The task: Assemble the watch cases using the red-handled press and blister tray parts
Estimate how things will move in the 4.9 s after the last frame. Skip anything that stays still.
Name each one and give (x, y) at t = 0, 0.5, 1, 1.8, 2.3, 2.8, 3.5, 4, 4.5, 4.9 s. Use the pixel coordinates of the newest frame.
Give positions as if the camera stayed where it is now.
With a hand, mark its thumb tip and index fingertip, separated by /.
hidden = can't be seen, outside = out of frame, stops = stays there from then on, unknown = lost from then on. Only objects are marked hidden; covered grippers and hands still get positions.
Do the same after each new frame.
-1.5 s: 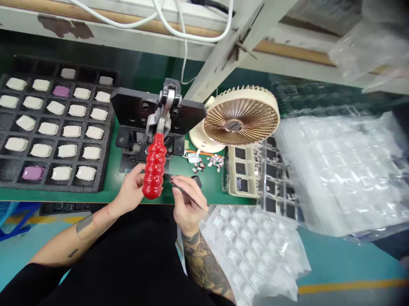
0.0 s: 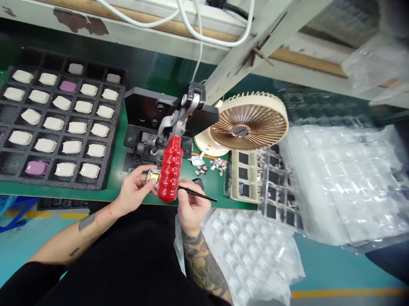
black tweezers: (194, 193) (282, 216) (254, 199) (178, 177) stops
watch case with yellow battery: (153, 178) (153, 178) (156, 187) (156, 187) (160, 181) (160, 182) (187, 201) (177, 190) (152, 175) (146, 176)
beige watch back cover: hidden hidden hidden (218, 279) (218, 279) (218, 279) (216, 283) (197, 254) (173, 215) (147, 174)
left hand: (157, 180)/(157, 168) (157, 177)/(154, 169) (159, 187)/(161, 183) (161, 188)/(162, 183) (161, 185)/(160, 176) (166, 188)/(161, 183) (190, 205)/(185, 195) (177, 188)/(176, 178) (153, 181)/(152, 167) (144, 180)/(148, 164)
right hand: (177, 187)/(177, 183) (271, 212)/(258, 212) (245, 188)/(251, 178) (279, 198)/(274, 194) (285, 193)/(275, 186) (294, 293)/(290, 283) (215, 283)/(214, 279) (232, 276)/(233, 268) (169, 188)/(165, 180) (151, 183)/(146, 172)

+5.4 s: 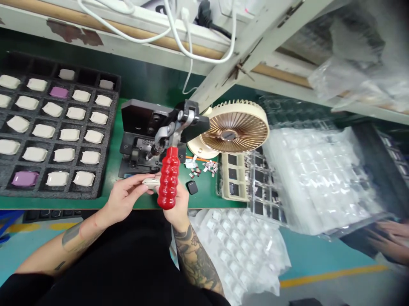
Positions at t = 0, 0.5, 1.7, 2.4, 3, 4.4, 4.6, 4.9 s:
watch case with yellow battery: (151, 184) (164, 194) (142, 189) (144, 188) (146, 187) (129, 190) (135, 189) (138, 190)
beige watch back cover: (151, 181) (161, 191) (141, 186) (144, 186) (146, 185) (130, 187) (135, 188) (138, 189)
red press handle: (169, 178) (169, 178) (169, 178) (169, 178) (169, 178) (169, 178) (175, 168) (305, 79)
left hand: (149, 186)/(155, 176) (150, 192)/(158, 186) (143, 191)/(141, 183) (153, 190)/(156, 187) (148, 189)/(149, 194) (130, 191)/(132, 179) (138, 195)/(140, 180) (139, 195)/(144, 182)
right hand: (156, 186)/(154, 178) (165, 197)/(162, 190) (234, 145)/(237, 143) (218, 186)/(217, 186) (158, 187)/(155, 185) (145, 191)/(151, 175) (145, 182)/(165, 162) unknown

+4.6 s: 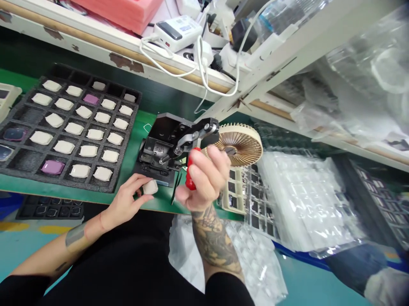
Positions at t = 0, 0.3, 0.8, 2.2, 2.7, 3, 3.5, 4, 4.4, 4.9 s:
black tweezers: (174, 189) (174, 189) (174, 189) (174, 189) (174, 189) (174, 189) (185, 182) (198, 201) (189, 200) (199, 199)
watch case with yellow battery: (150, 188) (151, 190) (149, 188) (151, 166) hidden hidden hidden hidden hidden hidden
beige watch back cover: (150, 187) (151, 189) (149, 187) (151, 165) hidden hidden hidden hidden hidden hidden
red press handle: (192, 170) (286, 117) (283, 96) hidden hidden (193, 167) (200, 175) stops
watch case with yellow battery: (4, 152) (4, 152) (4, 152) (4, 152) (6, 153) outside (164, 184) (171, 185) (160, 184) (161, 182)
left hand: (151, 194)/(153, 182) (149, 196)/(155, 184) (144, 193)/(150, 182) (24, 160)/(25, 154) outside/(18, 149) outside/(0, 146) (165, 183)/(166, 174) (173, 189)/(166, 179) (169, 189)/(163, 181) (166, 187)/(164, 175)
right hand: (162, 181)/(178, 167) (243, 182)/(282, 140) (159, 173)/(153, 166) unknown

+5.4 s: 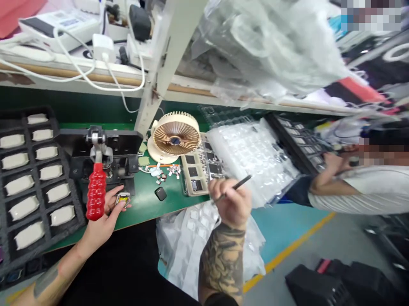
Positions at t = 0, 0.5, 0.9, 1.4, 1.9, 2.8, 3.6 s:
black tweezers: (232, 189) (168, 197) (144, 195) (144, 195) (144, 195) hidden hidden
watch case with yellow battery: (123, 199) (123, 202) (125, 204) (125, 203) (124, 203) (118, 209) (114, 210)
left hand: (123, 200)/(122, 187) (122, 205)/(123, 199) (123, 206)/(123, 199) (124, 205)/(123, 197) (126, 204)/(125, 199) (129, 208)/(131, 209) (129, 206)/(120, 212)
right hand: (218, 182)/(214, 186) (170, 197)/(168, 189) (174, 188)/(169, 180) (193, 146)/(189, 142) unknown

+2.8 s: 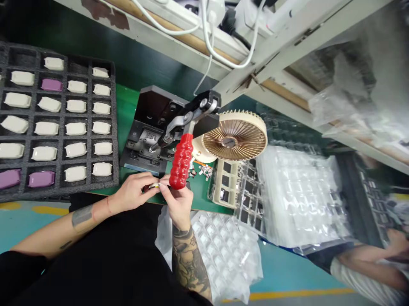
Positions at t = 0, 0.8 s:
left hand: (159, 188)/(159, 190) (158, 186)/(149, 188)
right hand: (162, 186)/(160, 182) (153, 192)/(153, 182)

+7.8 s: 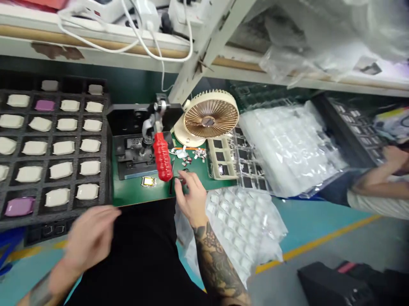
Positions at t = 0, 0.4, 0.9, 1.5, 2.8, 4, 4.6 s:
black tweezers: (174, 181) (174, 173) stops
watch case with yellow battery: (148, 181) (155, 185) (159, 186) (162, 179) (169, 179) (152, 195) (105, 183)
beige watch back cover: hidden hidden hidden hidden hidden (192, 184) (114, 181)
right hand: (175, 183)/(174, 173) (175, 184)/(175, 174) (252, 167)/(250, 162) (234, 164)/(236, 159) (191, 178)/(193, 171) (192, 188)/(197, 182) (123, 185)/(109, 178)

